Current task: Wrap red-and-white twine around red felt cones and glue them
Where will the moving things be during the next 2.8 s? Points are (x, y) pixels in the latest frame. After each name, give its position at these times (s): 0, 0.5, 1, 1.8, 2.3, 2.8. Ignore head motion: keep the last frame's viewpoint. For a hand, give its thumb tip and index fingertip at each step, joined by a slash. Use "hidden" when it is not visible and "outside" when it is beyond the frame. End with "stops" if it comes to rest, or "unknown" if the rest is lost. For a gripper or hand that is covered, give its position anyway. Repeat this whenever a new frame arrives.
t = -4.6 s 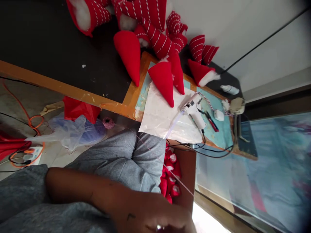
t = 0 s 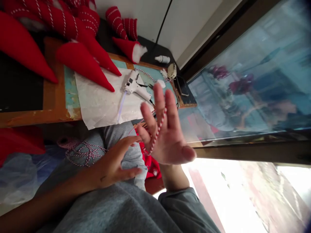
red-and-white twine: (92, 153) (105, 151) (94, 141) (100, 149) (98, 151) (98, 151)
red felt cone: (22, 47) (22, 47) (22, 47) (5, 31) outside (34, 127)
white hot glue gun: (136, 86) (136, 86) (136, 86) (136, 86) (134, 84) (150, 97)
right hand: (158, 145)/(162, 92) (153, 139)/(148, 136) (73, 145)/(65, 154) (134, 128)/(130, 125) (138, 95)/(138, 85) (135, 103)/(130, 98)

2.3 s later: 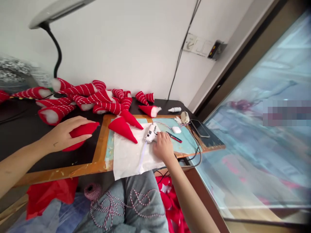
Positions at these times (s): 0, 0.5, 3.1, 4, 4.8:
red-and-white twine: (121, 205) (121, 205) (121, 205) (121, 205) (134, 201)
red felt cone: (81, 134) (88, 179) (52, 170) (78, 192) outside
white hot glue gun: (153, 134) (164, 152) (136, 197) (153, 141) (153, 139)
left hand: (92, 130)/(94, 123) (85, 156)/(94, 148) (81, 175)/(85, 159) (88, 181)/(86, 165) (128, 211)/(131, 206)
right hand: (157, 143)/(156, 134) (153, 156)/(149, 150) (126, 217)/(136, 209) (160, 147)/(157, 145) outside/(144, 211)

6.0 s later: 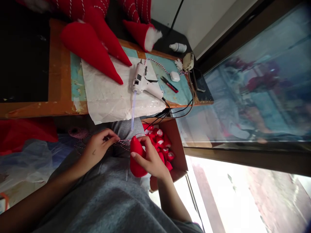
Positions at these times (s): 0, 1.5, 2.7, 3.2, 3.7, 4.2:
red-and-white twine: (121, 143) (69, 156) (83, 152) (85, 153) stops
red felt cone: (138, 157) (104, 160) (109, 152) (108, 151) (110, 151) (111, 163)
left hand: (121, 135)/(118, 140) (86, 135)/(81, 133) (104, 131)/(98, 130) (104, 126)/(99, 126) (105, 138)/(102, 132) (104, 135)/(102, 136)
right hand: (131, 154)/(135, 143) (106, 145)/(105, 142) (106, 140)/(101, 135) (104, 142)/(100, 136) (104, 143)/(108, 136) (105, 146)/(112, 134)

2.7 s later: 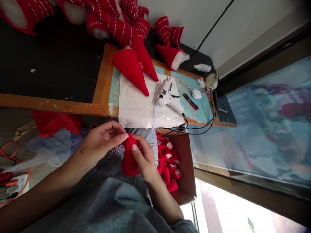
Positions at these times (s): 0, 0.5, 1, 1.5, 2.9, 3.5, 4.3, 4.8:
red-and-white twine: (116, 152) (116, 152) (116, 153) (117, 152) (118, 145) (117, 151) (112, 152) (109, 152)
red felt cone: (130, 156) (129, 155) (130, 155) (130, 167) (128, 168) (129, 155) (126, 157) (124, 157)
left hand: (130, 136)/(125, 134) (130, 132)/(125, 130) (130, 142)/(126, 136) (128, 140)/(125, 139) (130, 142)/(132, 139) (127, 136)/(122, 140) (125, 137)/(127, 135) (124, 136)/(128, 135)
right hand: (130, 145)/(125, 139) (127, 146)/(124, 139) (127, 147)/(130, 141) (128, 150)/(133, 140) (124, 152)/(123, 145) (125, 145)/(132, 136) (117, 153)/(125, 142) (119, 152)/(125, 143)

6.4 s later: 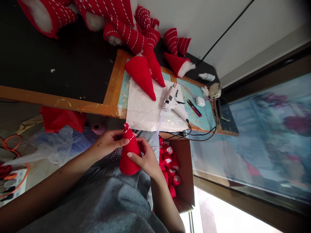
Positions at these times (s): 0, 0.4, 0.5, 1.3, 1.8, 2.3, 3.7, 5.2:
red felt cone: (130, 153) (131, 153) (131, 153) (135, 154) (137, 152) (134, 146) (129, 145) (132, 135)
left hand: (132, 140)/(136, 136) (133, 139)/(136, 137) (133, 139)/(136, 136) (134, 143)/(137, 140) (132, 142)/(137, 140) (134, 139)/(137, 136) (125, 144)/(126, 141) (129, 139)/(130, 131)
right hand: (127, 153)/(132, 143) (133, 151)/(132, 144) (131, 153)/(133, 145) (140, 144)/(132, 149) (144, 144)/(133, 147) (135, 150)/(133, 140) (137, 147)/(130, 142) (133, 154)/(138, 134)

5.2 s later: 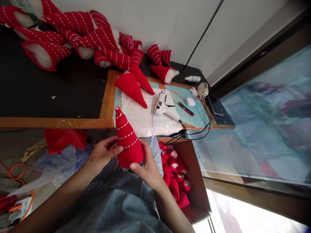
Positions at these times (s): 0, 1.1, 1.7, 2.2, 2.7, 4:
red felt cone: (128, 142) (132, 144) (135, 136) (134, 137) hidden (137, 141)
left hand: (125, 146)/(127, 140) (126, 148)/(132, 144) (121, 144)/(119, 143) (120, 145)/(121, 140) (119, 146)/(128, 141) unknown
right hand: (130, 160)/(134, 141) (142, 147)/(128, 148) (143, 149)/(139, 143) (146, 147)/(136, 140) unknown

